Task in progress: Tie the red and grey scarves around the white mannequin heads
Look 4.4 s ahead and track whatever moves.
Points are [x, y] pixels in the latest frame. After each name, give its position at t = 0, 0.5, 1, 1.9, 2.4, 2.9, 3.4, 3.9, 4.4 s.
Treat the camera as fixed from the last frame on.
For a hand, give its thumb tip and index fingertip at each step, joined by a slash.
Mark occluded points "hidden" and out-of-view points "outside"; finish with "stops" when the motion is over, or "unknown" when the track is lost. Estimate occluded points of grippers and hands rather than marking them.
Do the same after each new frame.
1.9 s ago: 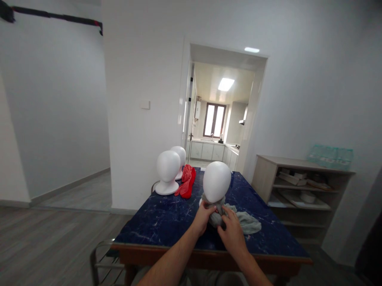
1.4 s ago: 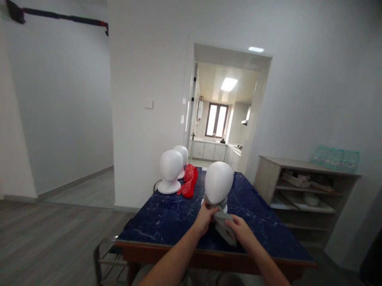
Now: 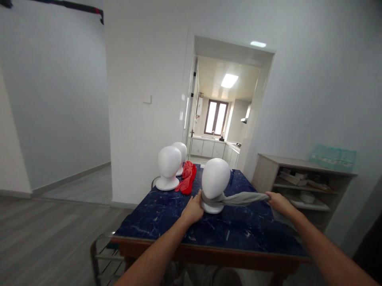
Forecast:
white mannequin head: [215, 182] [215, 182] [219, 182] [255, 162] [244, 166] stops
white mannequin head: [169, 165] [169, 165] [169, 165] [169, 165] [169, 165] [169, 165] [169, 165] [170, 166] [184, 172]
grey scarf: hidden hidden [244, 209] [248, 176] [238, 178] stops
left hand: [201, 210]/[203, 190] [200, 208]/[203, 189] [201, 212]/[207, 191] [207, 211]/[210, 202] [207, 211]/[209, 203] [208, 210]/[208, 203] [177, 188]/[167, 186] [175, 178]/[160, 171] unknown

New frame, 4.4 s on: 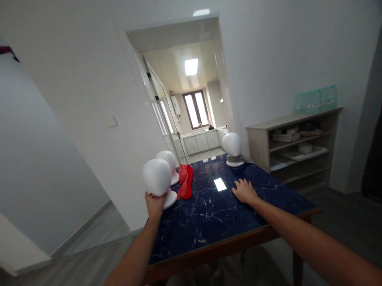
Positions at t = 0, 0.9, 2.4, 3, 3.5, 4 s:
white mannequin head: [175, 179] [209, 179] stops
bright red scarf: [189, 186] [189, 186] [187, 182] [178, 165] [200, 157] [219, 153]
right hand: [233, 188]/[235, 184] [233, 188]/[235, 184] [233, 188]/[235, 184] [235, 187]/[235, 183] [197, 185]/[209, 153] [233, 165]/[234, 168]

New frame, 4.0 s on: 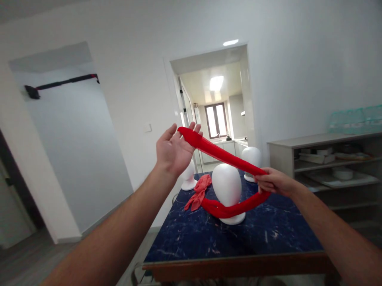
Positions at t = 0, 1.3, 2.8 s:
bright red scarf: [242, 165] [254, 212] [241, 217]
left hand: [177, 124]/[185, 119] [202, 204]/[206, 201] [232, 217]/[231, 212]
right hand: [255, 179]/[256, 182] [247, 200]/[246, 203] [251, 216]/[246, 211]

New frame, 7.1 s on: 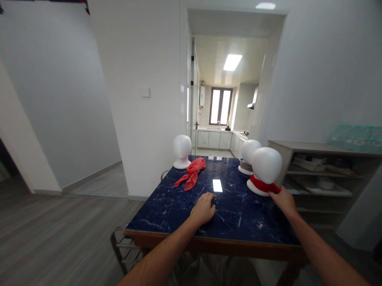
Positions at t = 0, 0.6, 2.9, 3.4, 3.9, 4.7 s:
white mannequin head: [182, 150] [182, 150] [220, 174] stops
left hand: [213, 206]/[218, 199] [194, 179]/[195, 176] [222, 195]/[214, 178] [191, 174]/[191, 171] [193, 169]/[191, 169] [202, 132]/[208, 139]
right hand: [267, 191]/[272, 185] [225, 191]/[226, 192] unknown

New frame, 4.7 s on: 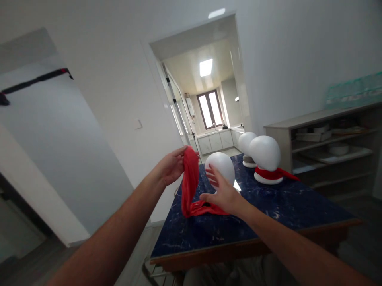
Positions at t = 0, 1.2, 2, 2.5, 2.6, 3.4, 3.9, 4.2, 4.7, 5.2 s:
coral red scarf: [190, 184] [231, 146] [243, 208] [241, 209] [239, 212] [229, 208] [228, 210] [227, 206] [223, 202] [226, 200]
left hand: [188, 147]/[195, 151] [182, 145]/[191, 140] [209, 201]/[212, 196] [226, 204]/[231, 200] [226, 203]/[231, 198] [226, 204]/[228, 199] [228, 205]/[225, 193] [228, 204]/[226, 197] [225, 202]/[224, 199] [224, 196]/[225, 196]
right hand: [204, 194]/[210, 165] [235, 147]/[238, 150] [234, 184]/[235, 185] [233, 186]/[234, 187] [234, 189]/[235, 188] [230, 195]/[233, 197] [225, 202]/[223, 201] [225, 200]/[227, 195] [233, 199]/[231, 198] [229, 204]/[229, 204]

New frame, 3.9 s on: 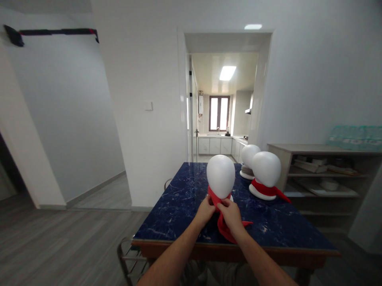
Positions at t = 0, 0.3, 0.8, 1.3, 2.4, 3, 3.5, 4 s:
coral red scarf: [221, 212] [221, 208] [219, 203] [220, 202] [229, 204] [231, 204] [231, 201] [245, 205]
left hand: [221, 208]/[220, 196] [220, 208]/[219, 200] [218, 204]/[217, 201] [218, 199]/[218, 199] [221, 214]/[209, 192] [224, 214]/[213, 187] [224, 215]/[213, 187] [223, 214]/[216, 190]
right hand: [218, 205]/[216, 203] [218, 203]/[221, 198] [225, 204]/[224, 202] [221, 208]/[221, 207] [236, 201]/[238, 203] [237, 207]/[236, 209] [248, 198]/[245, 193] [220, 199]/[226, 184]

